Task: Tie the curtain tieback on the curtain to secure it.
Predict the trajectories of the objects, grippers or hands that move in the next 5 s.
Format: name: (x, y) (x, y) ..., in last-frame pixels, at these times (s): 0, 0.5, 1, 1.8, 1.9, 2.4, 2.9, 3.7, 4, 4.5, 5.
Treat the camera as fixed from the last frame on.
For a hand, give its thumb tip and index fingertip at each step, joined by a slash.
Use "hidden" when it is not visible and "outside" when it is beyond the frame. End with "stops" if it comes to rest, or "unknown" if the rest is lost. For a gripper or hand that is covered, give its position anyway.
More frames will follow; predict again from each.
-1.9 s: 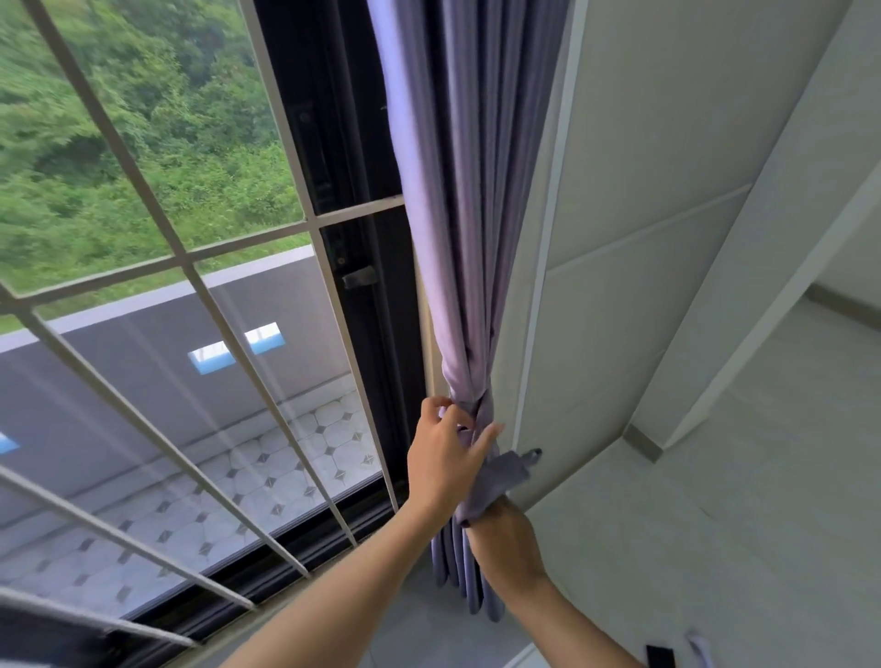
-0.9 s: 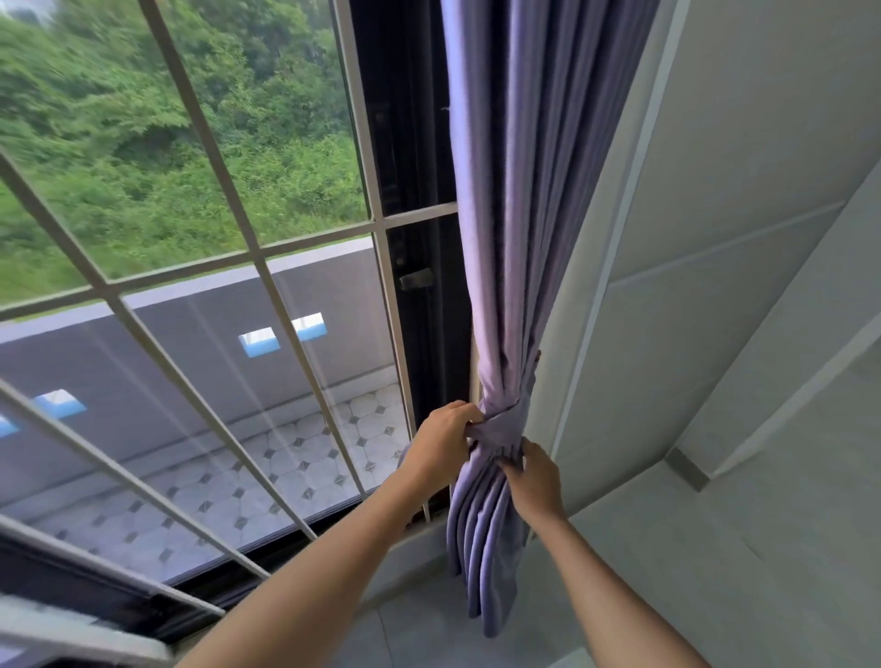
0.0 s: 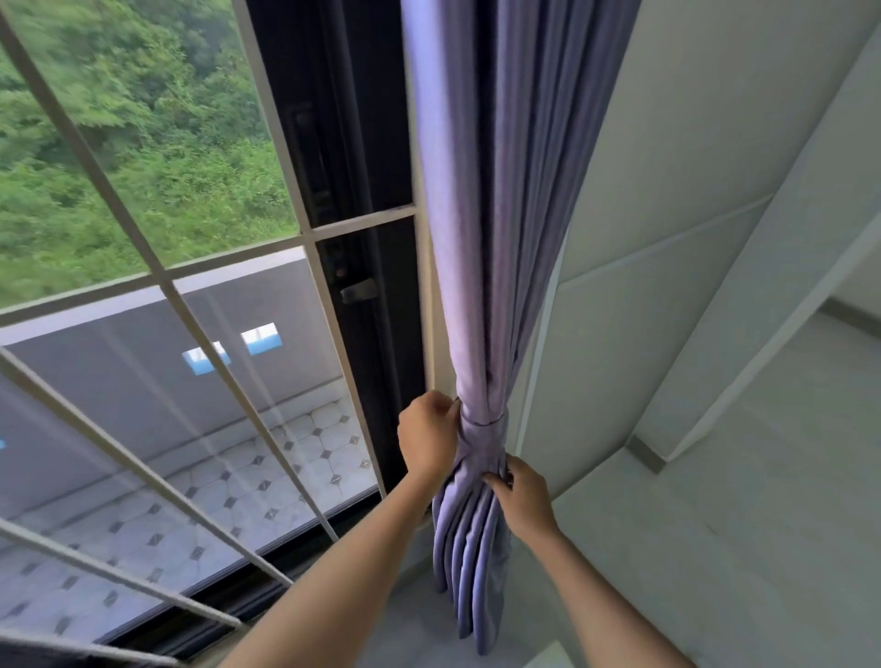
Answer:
purple curtain panel: (489, 282) (480, 290) (465, 288) (468, 286) (468, 287) (453, 286) (425, 283) (436, 289) (424, 286) (434, 295) (446, 296)
purple fabric tieback: (479, 435) (480, 437) (479, 432) (484, 425) (493, 417) (483, 416) (460, 411) (460, 412) (452, 410) (453, 424) (453, 424)
left hand: (449, 402)/(450, 423) (451, 423)/(480, 415) (474, 449)/(482, 427) (492, 442)/(485, 407) (498, 437)/(477, 391) (484, 427)/(459, 412) (457, 428)/(437, 418) (463, 427)/(443, 414) (455, 423)/(438, 403) (429, 472)/(428, 466) (429, 468)/(419, 487)
right hand: (486, 474)/(491, 477) (482, 470)/(486, 471) (469, 467)/(474, 470) (503, 396)/(497, 394) (523, 400)/(518, 396) (536, 371)/(523, 372) (496, 364)/(493, 352) (493, 367)/(485, 379) (500, 453)/(493, 439) (472, 470)/(462, 469) (480, 467)/(482, 460)

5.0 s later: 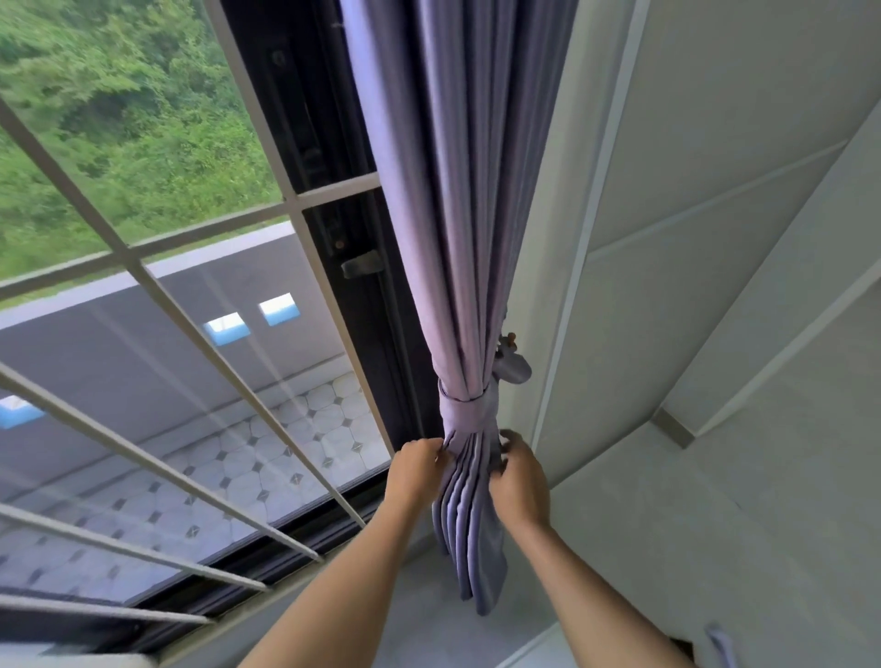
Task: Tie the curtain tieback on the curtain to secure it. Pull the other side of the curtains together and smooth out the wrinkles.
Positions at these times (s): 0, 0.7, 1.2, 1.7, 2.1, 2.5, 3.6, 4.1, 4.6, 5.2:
purple curtain panel: (461, 269) (447, 284) (455, 279) (438, 269) (448, 270) (466, 270) hidden hidden hidden hidden
left hand: (442, 453)/(432, 472) (445, 453)/(443, 457) (469, 436)/(458, 437) (450, 431)/(434, 452) (449, 435)/(433, 452) (463, 451)/(443, 450) unknown
right hand: (497, 453)/(499, 445) (473, 505)/(475, 501) (494, 434)/(494, 443) (478, 436)/(478, 437) (480, 449)/(479, 436) (485, 480)/(491, 481) outside unknown

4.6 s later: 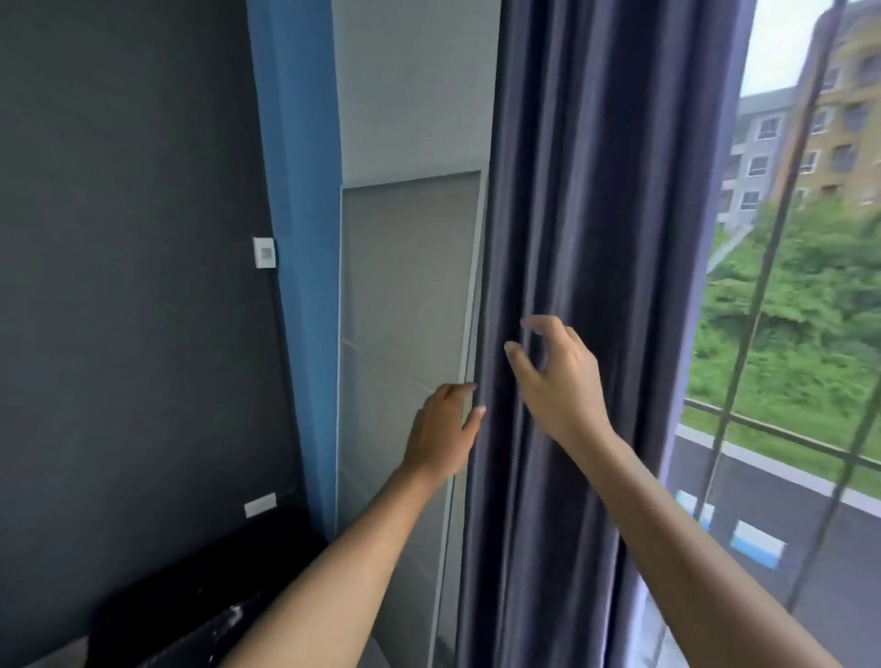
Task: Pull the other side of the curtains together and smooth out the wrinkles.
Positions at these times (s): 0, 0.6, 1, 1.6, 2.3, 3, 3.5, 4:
purple curtain panel: (585, 317) (586, 315) (598, 349) (607, 368) (577, 369) (580, 378) (573, 384) (577, 386)
left hand: (481, 404)/(472, 381) (506, 366)/(503, 360) (502, 393)/(509, 385) (482, 439)/(500, 428) (482, 408)/(496, 420) (482, 411)/(485, 419) (488, 415)/(493, 388) (513, 444)/(503, 402)
right hand: (512, 344)/(524, 325) (511, 323)/(542, 292) (529, 418)/(554, 394) (496, 528)/(522, 496) (492, 474)/(505, 450) (528, 451)/(542, 429) (487, 496)/(484, 499) (482, 513)/(463, 514)

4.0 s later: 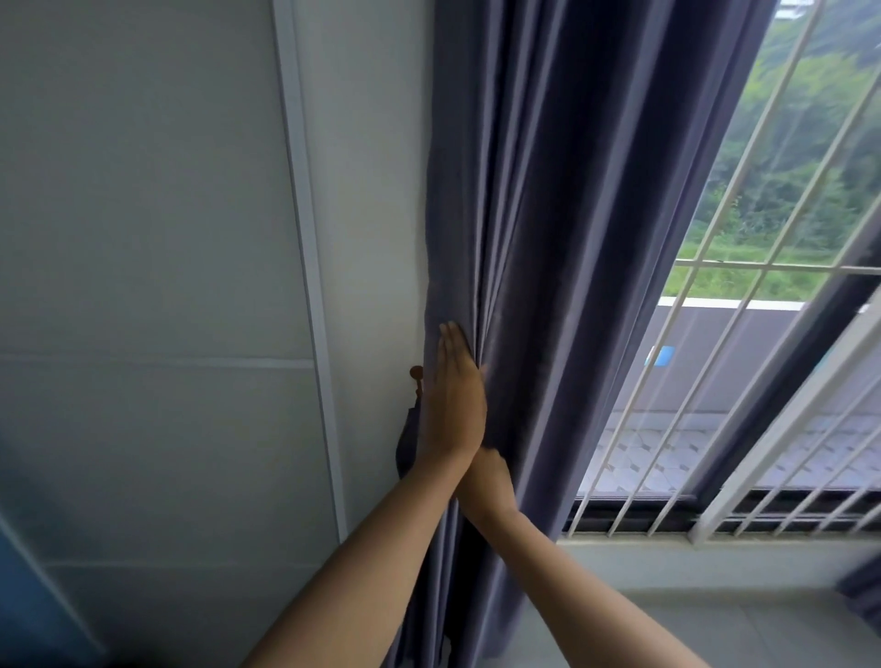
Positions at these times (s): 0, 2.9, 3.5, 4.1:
left hand: (481, 370)/(448, 328) (503, 385)/(479, 369) (492, 365)/(472, 358) (499, 370)/(478, 363)
right hand: (468, 463)/(460, 479) (488, 461)/(480, 442) (604, 294)/(634, 261) (499, 435)/(485, 424)

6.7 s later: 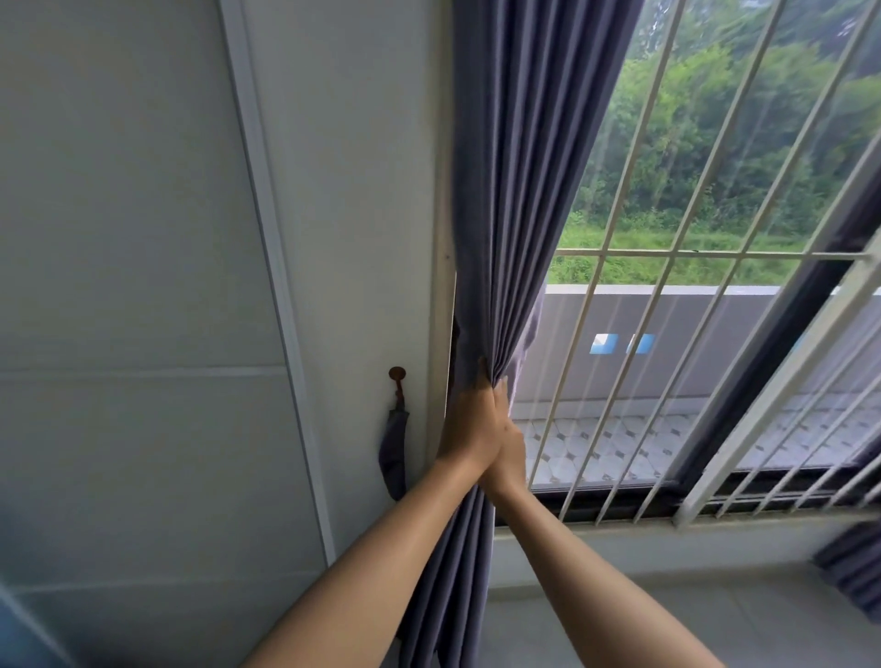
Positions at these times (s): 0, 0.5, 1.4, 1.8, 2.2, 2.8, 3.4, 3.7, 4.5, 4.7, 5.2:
purple curtain panel: (501, 269) (522, 277) (544, 295) (542, 301) (538, 304) (541, 301) (526, 307) (518, 311) (503, 310) stops
left hand: (502, 378)/(491, 380) (502, 398)/(492, 355) (518, 396)/(518, 346) (520, 398)/(527, 388) (517, 389)/(514, 376) (535, 391)/(535, 378) (505, 391)/(494, 404) (509, 393)/(491, 412) (501, 436)/(503, 436) (535, 443)/(511, 425) (510, 415)/(502, 426)
right hand: (471, 420)/(484, 400) (524, 449)/(512, 430) (567, 473)/(555, 465) (559, 475)/(540, 461) (555, 458)/(537, 440) (543, 443)/(546, 447) (554, 508)/(557, 492) (559, 528)/(551, 507) (528, 487)/(518, 479) (518, 490)/(517, 469) (502, 482)/(513, 479)

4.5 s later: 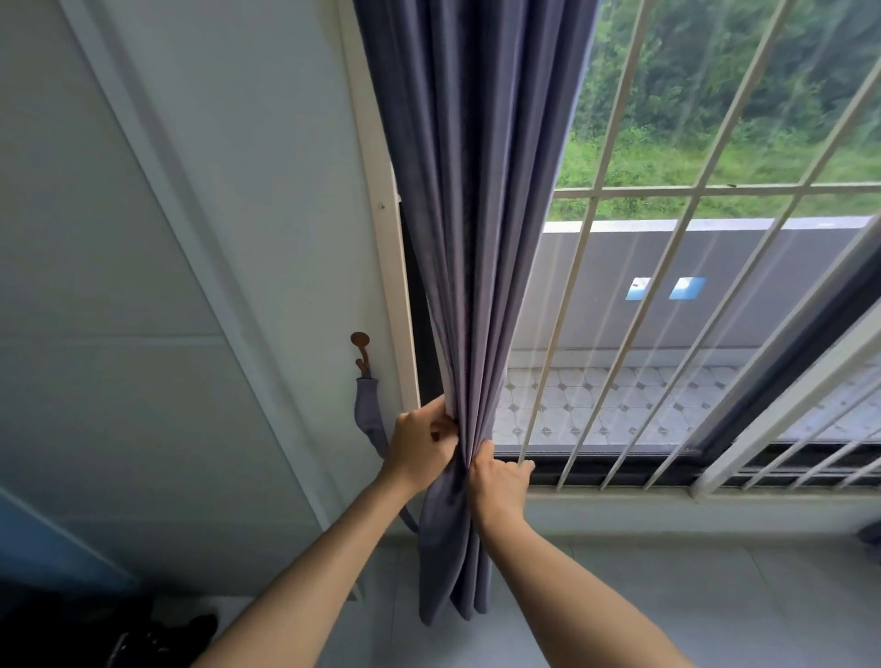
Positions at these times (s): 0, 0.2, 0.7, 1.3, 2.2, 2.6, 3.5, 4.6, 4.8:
purple curtain panel: (472, 269) (474, 270) (474, 263) (469, 263) (446, 268) (475, 258) (475, 259) (454, 268) (455, 268)
left hand: (453, 422)/(456, 422) (488, 433)/(465, 409) (464, 398)/(457, 408) (471, 397)/(461, 404) (456, 388)/(443, 399) (464, 383)/(452, 403) (444, 387)/(432, 405) stops
right hand: (494, 470)/(486, 459) (484, 471)/(487, 447) (461, 466)/(476, 461) (476, 405)/(480, 397) (467, 435)/(466, 428) (445, 437)/(474, 398) (439, 428)/(440, 413) (439, 413)/(466, 405) (441, 409)/(466, 406)

